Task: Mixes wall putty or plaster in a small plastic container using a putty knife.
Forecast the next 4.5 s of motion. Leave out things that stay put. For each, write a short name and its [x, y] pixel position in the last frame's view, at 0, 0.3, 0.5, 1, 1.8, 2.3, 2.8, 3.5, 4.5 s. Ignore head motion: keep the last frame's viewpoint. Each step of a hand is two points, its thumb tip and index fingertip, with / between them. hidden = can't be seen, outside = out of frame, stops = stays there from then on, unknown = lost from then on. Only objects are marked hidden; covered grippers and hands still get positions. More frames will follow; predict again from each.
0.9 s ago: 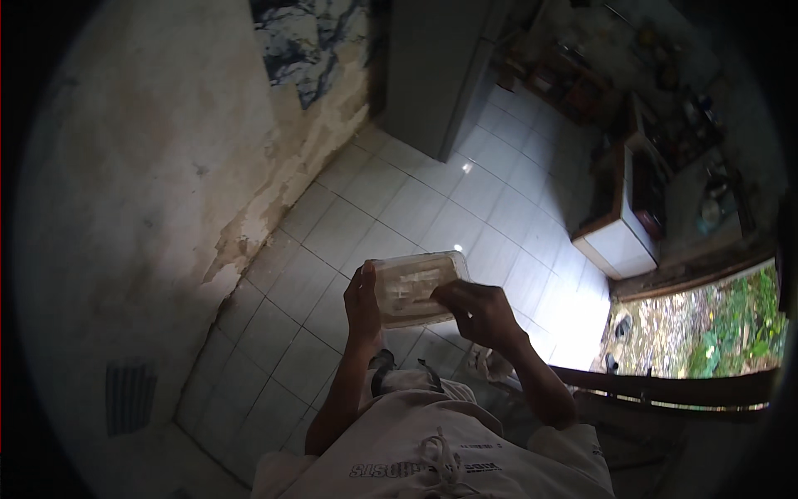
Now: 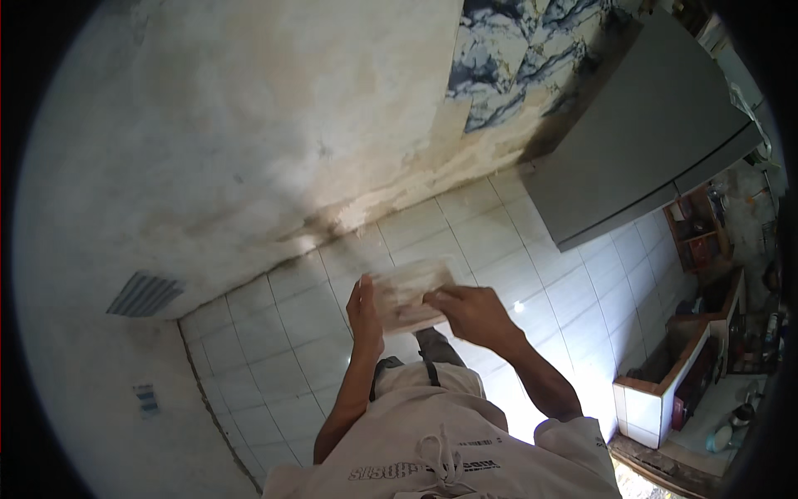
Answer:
clear plastic putty container: [411, 294] [391, 260] [383, 242] [352, 210] [338, 248] [324, 275] [322, 279] [322, 287] [315, 286]
red putty knife: [418, 304] [394, 264] [380, 240] [338, 222] [328, 231] [316, 276] [310, 297] [323, 286] [311, 290]
left hand: [364, 279]/[378, 281] [340, 251]/[354, 252] [333, 231]/[349, 233] [308, 197]/[321, 205] [299, 228]/[316, 230] [275, 266]/[295, 264] [272, 273]/[292, 270] [277, 270]/[295, 273] [271, 267]/[287, 273]
right hand: [442, 310]/[430, 300] [413, 265]/[401, 255] [398, 240]/[386, 230] [364, 232]/[344, 217] [351, 249]/[334, 233] [341, 292]/[320, 277] [331, 301]/[320, 291] [342, 301]/[333, 284] [324, 303]/[323, 289]

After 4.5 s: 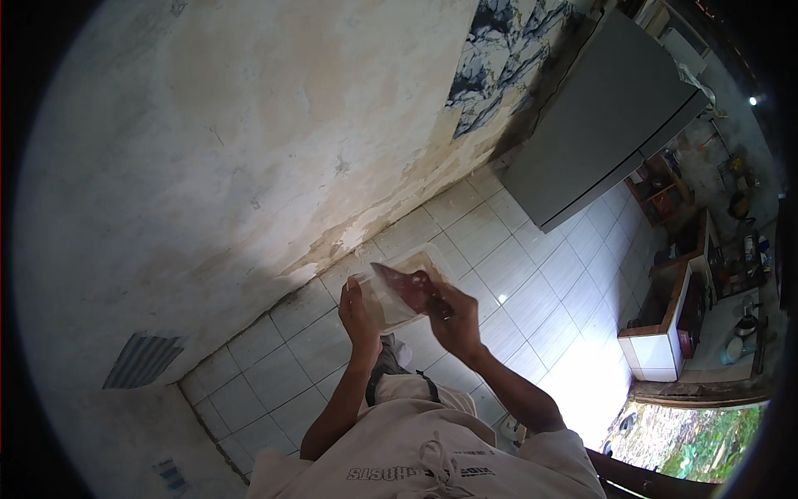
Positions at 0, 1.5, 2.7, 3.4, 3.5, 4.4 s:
clear plastic putty container: [404, 288] [404, 279] [371, 270] [344, 263] [343, 262] [326, 256]
red putty knife: [413, 289] [420, 286] [353, 276] [334, 271] [327, 263] [329, 257]
left hand: [350, 280]/[366, 283] [352, 279]/[368, 289] [322, 246]/[343, 254] [301, 233]/[323, 240] [301, 231]/[324, 239] [286, 232]/[304, 235]
right hand: [431, 298]/[428, 284] [426, 298]/[427, 301] [382, 290]/[356, 278] [360, 275]/[339, 268] [353, 271]/[330, 262] [337, 265]/[327, 256]

